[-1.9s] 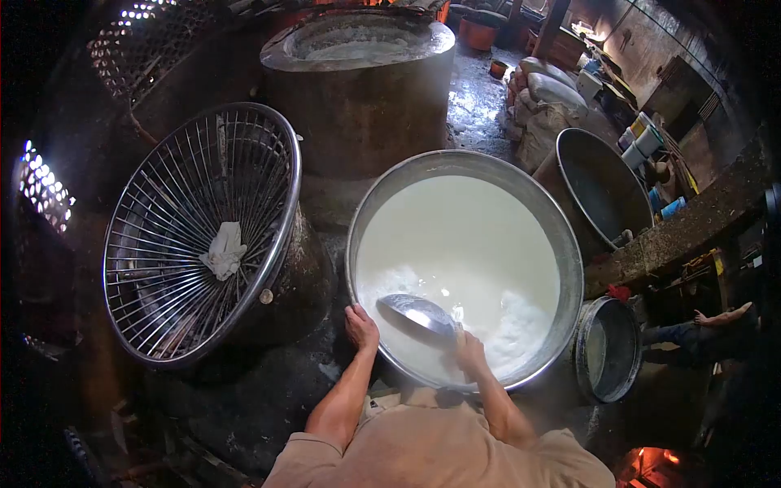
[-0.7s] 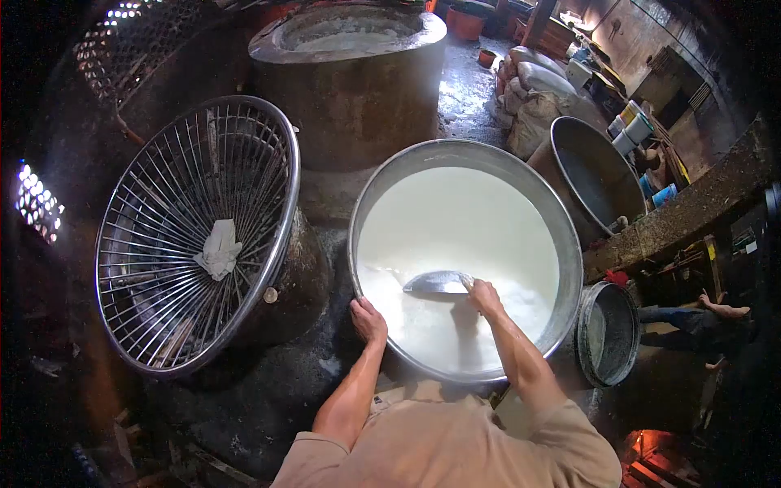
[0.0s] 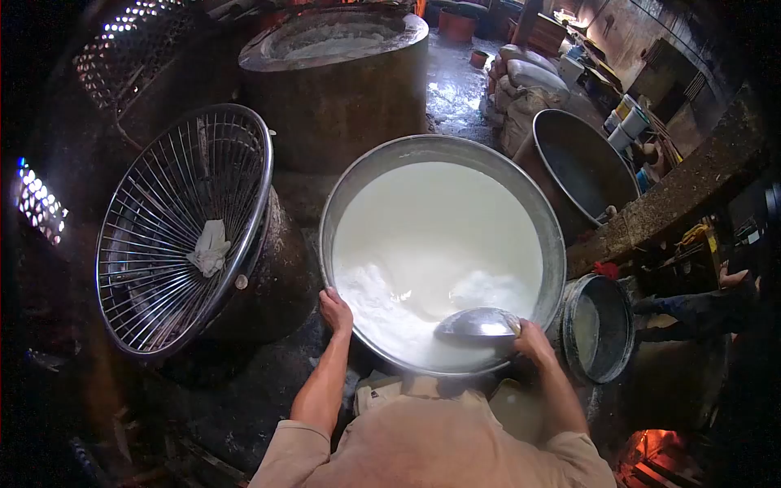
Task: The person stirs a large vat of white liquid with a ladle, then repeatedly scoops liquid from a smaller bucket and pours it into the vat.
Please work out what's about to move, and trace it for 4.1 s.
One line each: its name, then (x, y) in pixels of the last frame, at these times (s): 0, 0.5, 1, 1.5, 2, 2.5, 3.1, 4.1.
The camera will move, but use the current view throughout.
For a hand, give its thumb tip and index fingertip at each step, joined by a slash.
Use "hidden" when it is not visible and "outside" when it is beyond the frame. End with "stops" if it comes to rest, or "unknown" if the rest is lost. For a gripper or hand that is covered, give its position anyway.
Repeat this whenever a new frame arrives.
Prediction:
metal ladle with wooden handle: (480, 325) (515, 257) (466, 272) (415, 295) (380, 285) (378, 222) (417, 292) (519, 273)
right hand: (518, 336)/(520, 328) (554, 287)/(558, 267) (499, 291)/(500, 286) (451, 318)/(453, 309) (423, 323)/(425, 306) (414, 237)/(416, 227) (448, 298)/(451, 296) (562, 301)/(559, 283)

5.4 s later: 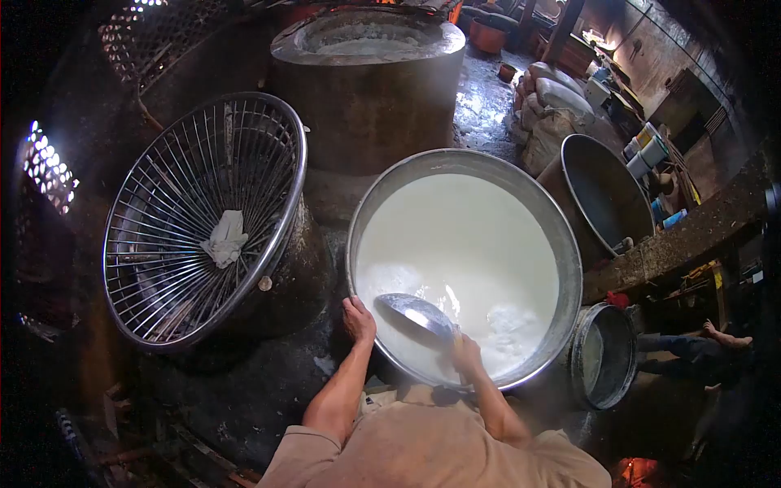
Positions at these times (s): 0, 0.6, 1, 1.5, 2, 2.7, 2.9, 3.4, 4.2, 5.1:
metal ladle with wooden handle: (417, 315) (410, 225) (419, 263) (455, 319) (504, 343) (623, 385) (626, 385) (607, 344) (569, 351) (617, 347)
left hand: (356, 293)/(354, 297) (358, 296)/(356, 298) (358, 295)/(356, 299) (356, 293)/(353, 298) (354, 292)/(351, 296) (356, 303)/(353, 304) (364, 321)/(359, 321) (406, 371)/(396, 376) (420, 379)/(397, 389) (402, 356)/(397, 355)
right hand: (453, 348)/(455, 334) (448, 255)/(453, 240) (451, 277)/(454, 275) (482, 323)/(487, 328) (544, 360)/(543, 348) (578, 395)/(578, 397) (589, 405)/(589, 406) (615, 374)/(617, 371) (552, 371)/(548, 372) (620, 387)/(621, 387)

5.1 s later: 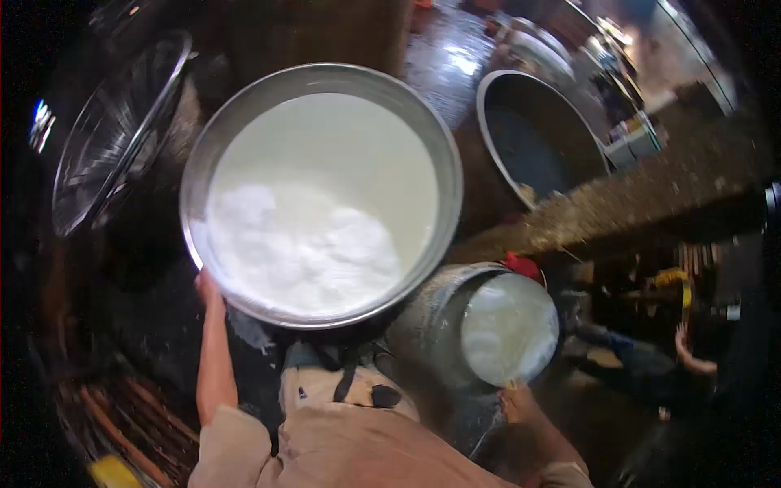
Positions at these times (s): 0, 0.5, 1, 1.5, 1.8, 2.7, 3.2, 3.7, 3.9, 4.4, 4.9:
metal ladle with wooden handle: (509, 332) (435, 273) (290, 199) (286, 207) (315, 211) (492, 337) (473, 328) (461, 322) (458, 320) (498, 339) (468, 319)
left hand: (204, 261)/(211, 263) (192, 236)/(196, 249) (196, 242)/(197, 252) (191, 238)/(196, 248) (192, 238)/(198, 249) (219, 279)/(216, 288) (224, 291)/(214, 301) (225, 291)/(213, 301) (229, 290)/(219, 300) (210, 277)/(213, 284) (186, 225)/(194, 236)
right hand: (502, 388)/(503, 390) (436, 353)/(441, 348) (284, 258)/(285, 259) (273, 260)/(274, 260) (307, 267)/(309, 267) (517, 367)/(514, 367) (454, 351)/(460, 352) (431, 350)/(432, 352) (446, 361)/(445, 363) (498, 399)/(499, 403) (458, 390)/(460, 389)

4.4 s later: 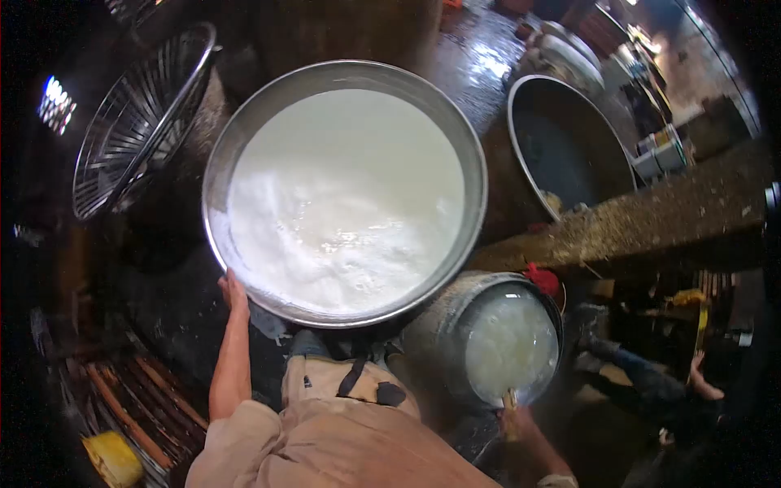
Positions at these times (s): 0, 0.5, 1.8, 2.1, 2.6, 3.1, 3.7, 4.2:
metal ladle with wooden handle: (510, 349) (479, 327) (306, 187) (318, 192) (365, 206) (449, 191) (250, 137) (249, 154)
left hand: (227, 265)/(230, 272) (207, 212)/(214, 223) (209, 213)/(214, 223) (205, 209)/(214, 220) (204, 208)/(212, 221) (205, 209)/(213, 217) (208, 215)/(212, 217) (187, 290)/(188, 296)
right hand: (502, 409)/(503, 413) (462, 398)/(464, 397) (286, 236)/(287, 237) (304, 242)/(307, 243) (364, 259)/(365, 261) (461, 259)/(482, 254) (268, 159)/(284, 131) (264, 164)/(274, 157)

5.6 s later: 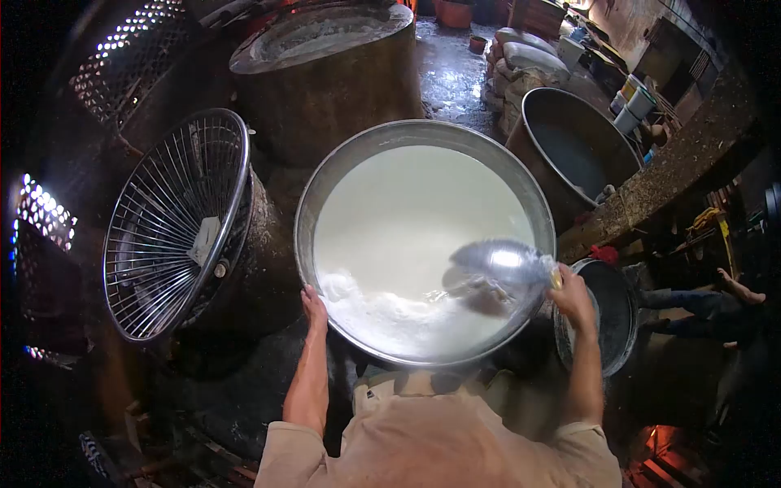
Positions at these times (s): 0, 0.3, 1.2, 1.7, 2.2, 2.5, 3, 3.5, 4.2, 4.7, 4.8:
metal ladle with wooden handle: (503, 262) (493, 234) (378, 280) (340, 234) (350, 230) (376, 261) (430, 302) (487, 291) (458, 261) (395, 282) (384, 283)
left hand: (308, 282)/(304, 286) (308, 281)/(302, 285) (299, 268)/(308, 271) (305, 266)/(309, 267) (304, 264)/(309, 267) (301, 263)/(307, 268) (301, 263)/(305, 267) (302, 269)/(302, 271) (309, 284)/(308, 285) stops
right hand: (548, 288)/(551, 267) (524, 257)/(531, 247) (411, 305)/(417, 296) (373, 270)/(381, 259) (380, 241)/(389, 235) (404, 271)/(412, 264) (459, 314)/(468, 306) (536, 302)/(538, 288) (491, 285)/(495, 277) (428, 306)/(435, 296) (416, 309)/(424, 298)

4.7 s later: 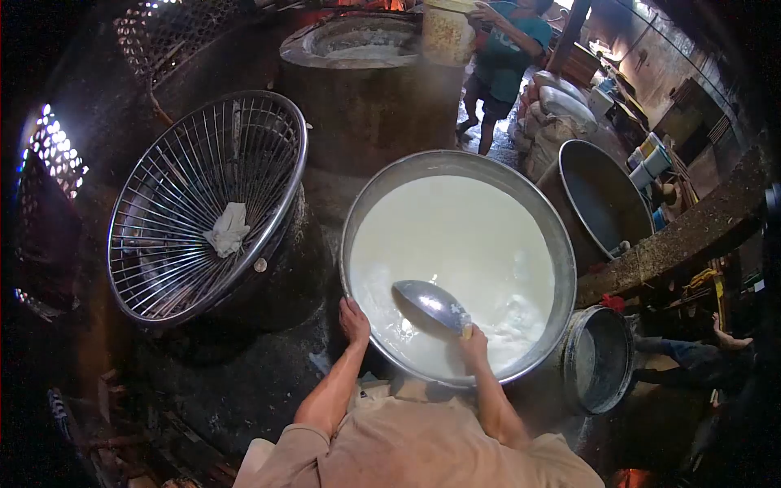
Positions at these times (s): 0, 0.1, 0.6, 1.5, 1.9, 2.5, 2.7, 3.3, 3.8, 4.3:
metal ladle with wooden handle: (433, 305) (423, 304) (403, 248) (431, 298) (470, 333) (537, 297) (525, 284) (464, 307) (413, 309) (393, 255)
right hand: (462, 332)/(469, 323) (452, 333)/(459, 324) (433, 292)/(438, 281) (455, 316)/(464, 309) (496, 348)/(503, 343) (569, 324)/(573, 309) (551, 314)/(559, 300) (492, 335)/(501, 321) (448, 339)/(456, 326) (427, 296)/(435, 280)

